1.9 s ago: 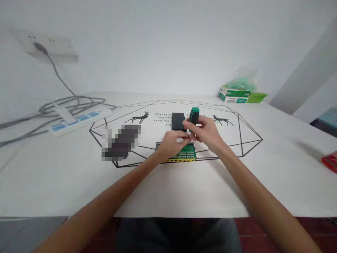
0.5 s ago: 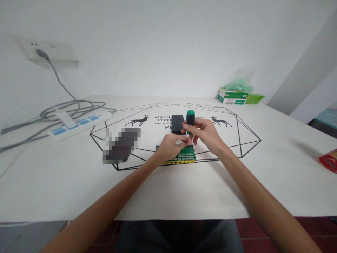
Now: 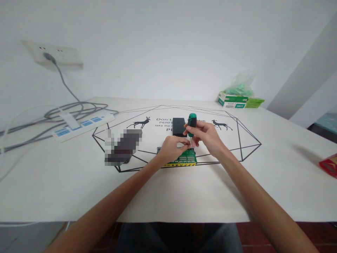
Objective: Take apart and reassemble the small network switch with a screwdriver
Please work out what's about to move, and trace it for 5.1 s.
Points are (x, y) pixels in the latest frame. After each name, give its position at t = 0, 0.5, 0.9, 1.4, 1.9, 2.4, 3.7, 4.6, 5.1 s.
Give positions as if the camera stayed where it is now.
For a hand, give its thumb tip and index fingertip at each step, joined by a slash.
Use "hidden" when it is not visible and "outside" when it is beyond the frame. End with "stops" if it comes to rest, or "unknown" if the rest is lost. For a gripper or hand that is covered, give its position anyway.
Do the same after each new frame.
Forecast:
green and black screwdriver: (192, 124) (192, 124) (193, 124) (192, 125) (191, 125) (192, 125) (192, 125) (197, 122) (213, 114)
left hand: (189, 145)/(193, 147) (191, 146)/(194, 147) (192, 146)/(195, 148) (192, 147)/(193, 149) (192, 147)/(194, 148) (192, 147)/(196, 149) (191, 145)/(195, 147) (190, 149)/(193, 149) (179, 133)/(181, 132)
right hand: (186, 127)/(185, 129) (185, 128)/(186, 129) (185, 129)/(186, 128) (184, 132)/(185, 129) (184, 131)/(186, 131) (185, 131)/(186, 131) (186, 128)/(189, 134) (191, 123)/(192, 129) (208, 111)/(206, 119)

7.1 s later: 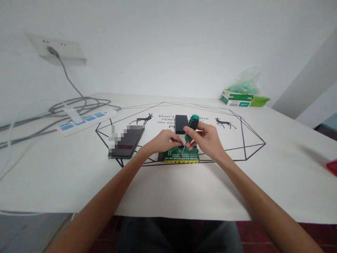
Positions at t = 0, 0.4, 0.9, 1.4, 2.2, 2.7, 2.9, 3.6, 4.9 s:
green and black screwdriver: (192, 126) (192, 126) (189, 128) (189, 127) stops
left hand: (180, 145)/(183, 147) (181, 145)/(184, 148) (182, 151)/(184, 151) (185, 154)/(185, 156) (184, 155)/(183, 155) (184, 154)/(184, 152) (183, 152)/(185, 152) (184, 153)/(183, 152) (186, 153)/(186, 151)
right hand: (183, 129)/(186, 134) (183, 129)/(186, 133) (182, 135)/(182, 137) (181, 137)/(181, 132) (179, 136)/(181, 133) (181, 136)/(183, 130) (182, 135)/(183, 131) (181, 135)/(182, 130) (183, 132)/(184, 131)

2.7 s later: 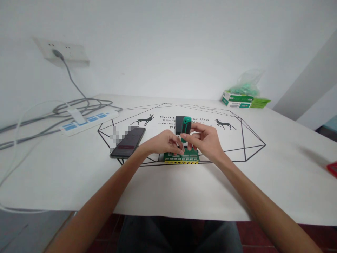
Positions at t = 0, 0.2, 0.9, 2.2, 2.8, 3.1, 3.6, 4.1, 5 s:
right hand: (181, 136)/(183, 131) (181, 136)/(183, 132) (181, 136)/(182, 131) (182, 133)/(184, 132) (181, 135)/(183, 135) (183, 134)/(182, 134) (178, 140)/(180, 138) stops

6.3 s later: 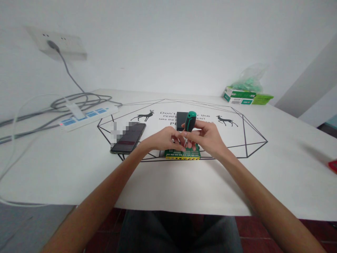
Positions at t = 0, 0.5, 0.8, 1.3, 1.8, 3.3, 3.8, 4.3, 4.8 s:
green and black screwdriver: (190, 122) (192, 123) (192, 123) (190, 123) (193, 124) (197, 123) (198, 123) (198, 123) (208, 117)
right hand: (181, 136)/(184, 134) (181, 135)/(182, 133) (182, 131)/(182, 132) (182, 131)/(180, 131) (181, 134)/(181, 132) (182, 129)/(186, 133) (183, 129)/(186, 133) (184, 128)/(187, 134) (195, 117)/(195, 122)

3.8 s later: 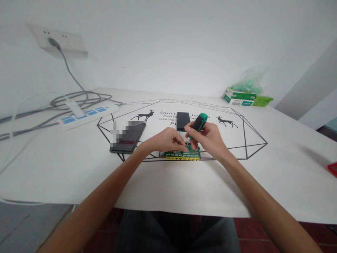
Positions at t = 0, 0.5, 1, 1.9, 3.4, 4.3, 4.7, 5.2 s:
green and black screwdriver: (199, 124) (199, 124) (210, 118) (209, 118) (201, 122) (196, 122) stops
network switch with green circuit board and yellow ports: (182, 152) (182, 152) (182, 152) (182, 152) (200, 158) stops
left hand: (188, 151)/(185, 152) (189, 152)/(186, 152) (186, 150)/(182, 150) (167, 135)/(170, 136) (183, 147)/(185, 149) (191, 147)/(191, 147) stops
right hand: (184, 129)/(187, 133) (184, 128)/(188, 134) (197, 117)/(196, 123) (195, 118)/(197, 125) (188, 125)/(202, 135) (185, 132)/(187, 132) (185, 133)/(192, 135) (186, 135)/(192, 137)

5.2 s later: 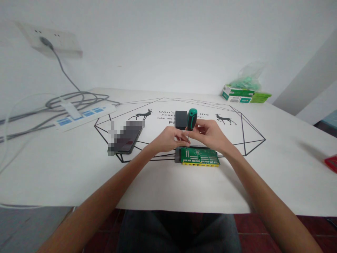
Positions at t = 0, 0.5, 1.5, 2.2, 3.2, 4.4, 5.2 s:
right hand: (184, 133)/(190, 135) (184, 133)/(187, 135) (184, 133)/(188, 129) (186, 132)/(189, 129) (184, 133)/(188, 133) (185, 131)/(187, 130) (185, 131)/(187, 128)

